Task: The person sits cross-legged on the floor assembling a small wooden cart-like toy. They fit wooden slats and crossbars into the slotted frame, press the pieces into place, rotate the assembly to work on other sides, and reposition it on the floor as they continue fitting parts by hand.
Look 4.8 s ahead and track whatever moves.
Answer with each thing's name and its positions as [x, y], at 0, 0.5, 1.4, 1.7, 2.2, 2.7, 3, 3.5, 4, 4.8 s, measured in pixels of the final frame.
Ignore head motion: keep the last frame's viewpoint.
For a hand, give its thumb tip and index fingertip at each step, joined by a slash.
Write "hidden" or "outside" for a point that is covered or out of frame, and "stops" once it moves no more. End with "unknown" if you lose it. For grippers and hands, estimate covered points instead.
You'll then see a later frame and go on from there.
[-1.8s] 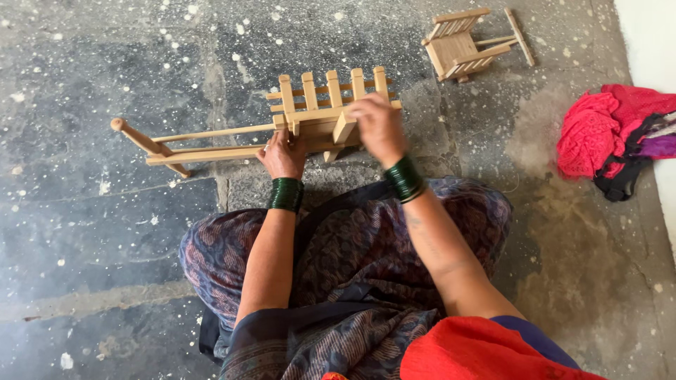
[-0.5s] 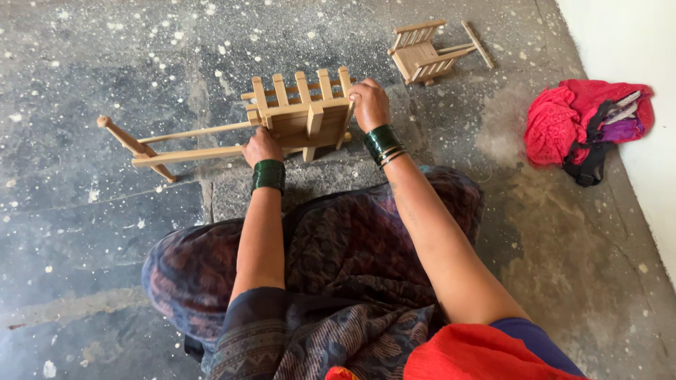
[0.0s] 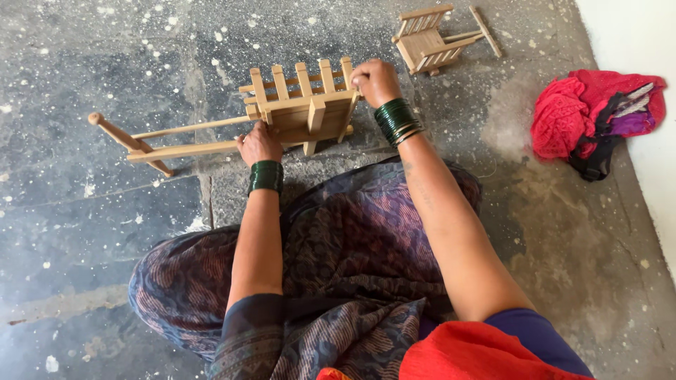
large wooden toy cart: [301, 110] [301, 116] [303, 115] [303, 116] [302, 120] [308, 132] [318, 116] [289, 130] [287, 132] [299, 126]
left hand: [274, 127]/[268, 129] [279, 139]/[270, 137] [280, 139]/[271, 137] [279, 141]/[272, 138] [279, 147]/[271, 141] [289, 152]/[268, 142] [297, 138]/[270, 114] [262, 134]/[233, 133] [242, 127]/[208, 129] [257, 131]/[259, 122]
right hand: [349, 76]/[348, 77] [318, 65]/[319, 70] [329, 68]/[328, 75] [357, 57]/[356, 58] [359, 69]/[354, 65] [370, 89]/[361, 84] [386, 85]/[382, 76] [356, 146]/[355, 135] [322, 171]/[321, 159] [309, 169]/[303, 163]

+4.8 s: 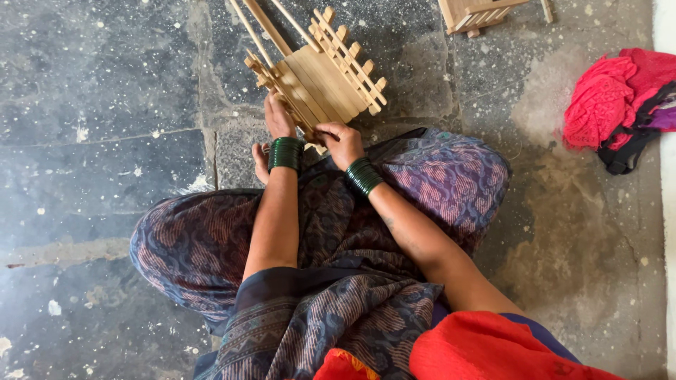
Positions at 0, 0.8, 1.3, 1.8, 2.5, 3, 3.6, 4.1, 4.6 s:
left hand: [268, 84]/[271, 72] [279, 98]/[257, 73] [289, 111]/[256, 78] [289, 111]/[256, 77] [292, 112]/[256, 78] [293, 108]/[259, 78] stops
right hand: [322, 132]/[315, 124] [389, 53]/[381, 44] [383, 64]/[383, 54] [371, 73]/[370, 64] [371, 73]/[371, 64] [370, 70]/[369, 65] [370, 69]/[370, 64] [373, 73]/[372, 67] [378, 87]/[378, 84]

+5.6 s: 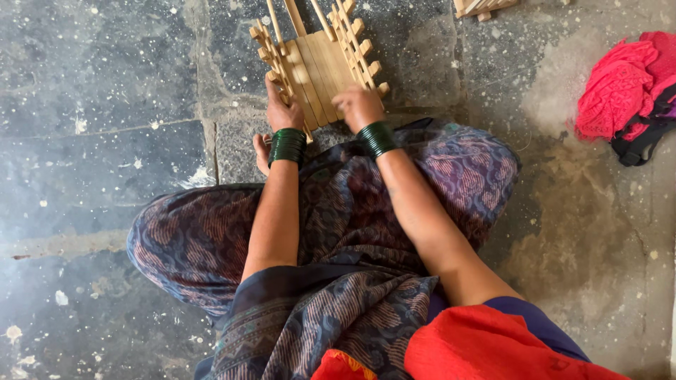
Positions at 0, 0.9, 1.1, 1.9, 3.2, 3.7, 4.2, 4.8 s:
left hand: [292, 92]/[262, 64] [295, 103]/[264, 75] [296, 102]/[265, 75] [297, 103]/[266, 75] [297, 97]/[265, 69] [297, 96]/[266, 68] [298, 103]/[270, 77] [294, 97]/[268, 68]
right hand: [342, 99]/[332, 103] [289, 70]/[289, 74] [307, 99]/[304, 102] [316, 76]/[309, 75] [318, 83]/[319, 78] [328, 96]/[324, 95] [308, 51]/[306, 52] [338, 98]/[335, 102]

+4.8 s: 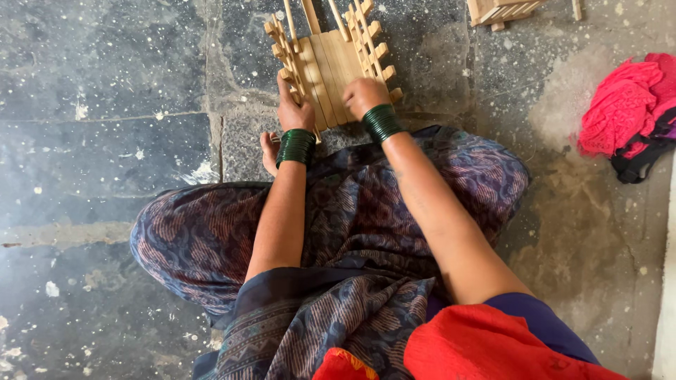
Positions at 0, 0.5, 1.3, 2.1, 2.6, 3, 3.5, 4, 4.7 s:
left hand: [301, 95]/[277, 64] [306, 99]/[279, 69] [306, 91]/[282, 67] [304, 95]/[281, 70] [305, 90]/[279, 63] [313, 92]/[280, 65] [306, 103]/[280, 68] [310, 100]/[288, 76] [311, 103]/[298, 92]
right hand: [347, 98]/[343, 103] [346, 70]/[346, 73] [360, 99]/[357, 106] [343, 58]/[341, 66] [358, 128]/[349, 131] [368, 97]/[366, 96] [359, 88]/[361, 86] [355, 103]/[356, 100] [325, 54]/[323, 60]

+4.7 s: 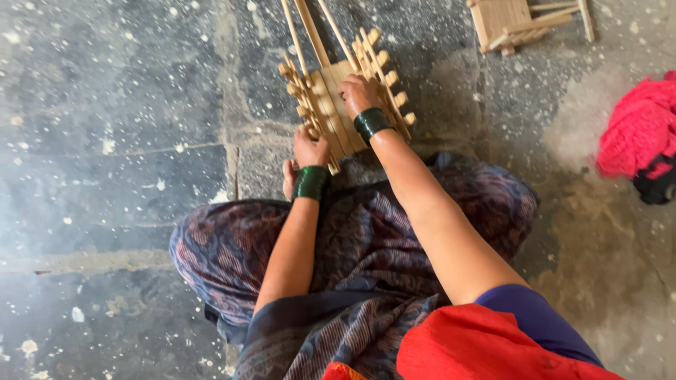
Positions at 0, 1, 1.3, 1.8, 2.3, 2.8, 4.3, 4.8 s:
right hand: [337, 84]/[335, 89] [332, 78]/[320, 79] [346, 122]/[341, 121] [349, 137]/[342, 135] [331, 104]/[323, 110] [318, 68]/[309, 71] [340, 129]/[331, 128] [340, 126]/[329, 126]

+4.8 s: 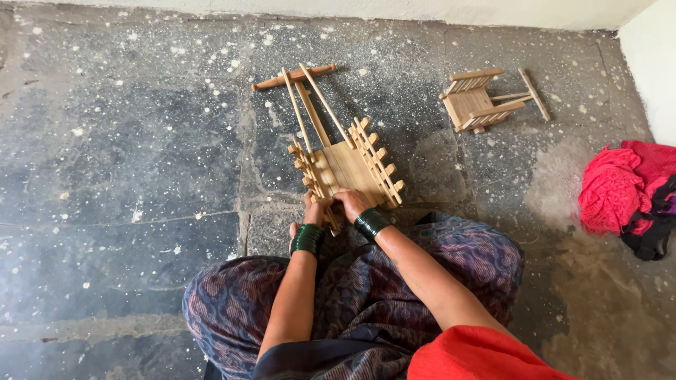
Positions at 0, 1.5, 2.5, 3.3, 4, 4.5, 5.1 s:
left hand: [331, 195]/[313, 183] [338, 199]/[314, 181] [336, 197]/[318, 174] [327, 199]/[329, 196] [330, 200]/[306, 180] [333, 203]/[311, 183] [334, 207]/[312, 184]
right hand: [341, 195]/[331, 195] [332, 177]/[320, 174] [348, 196]/[339, 192] [329, 185]/[326, 185] [356, 204]/[351, 200] [335, 179]/[332, 171] [327, 161]/[321, 159]

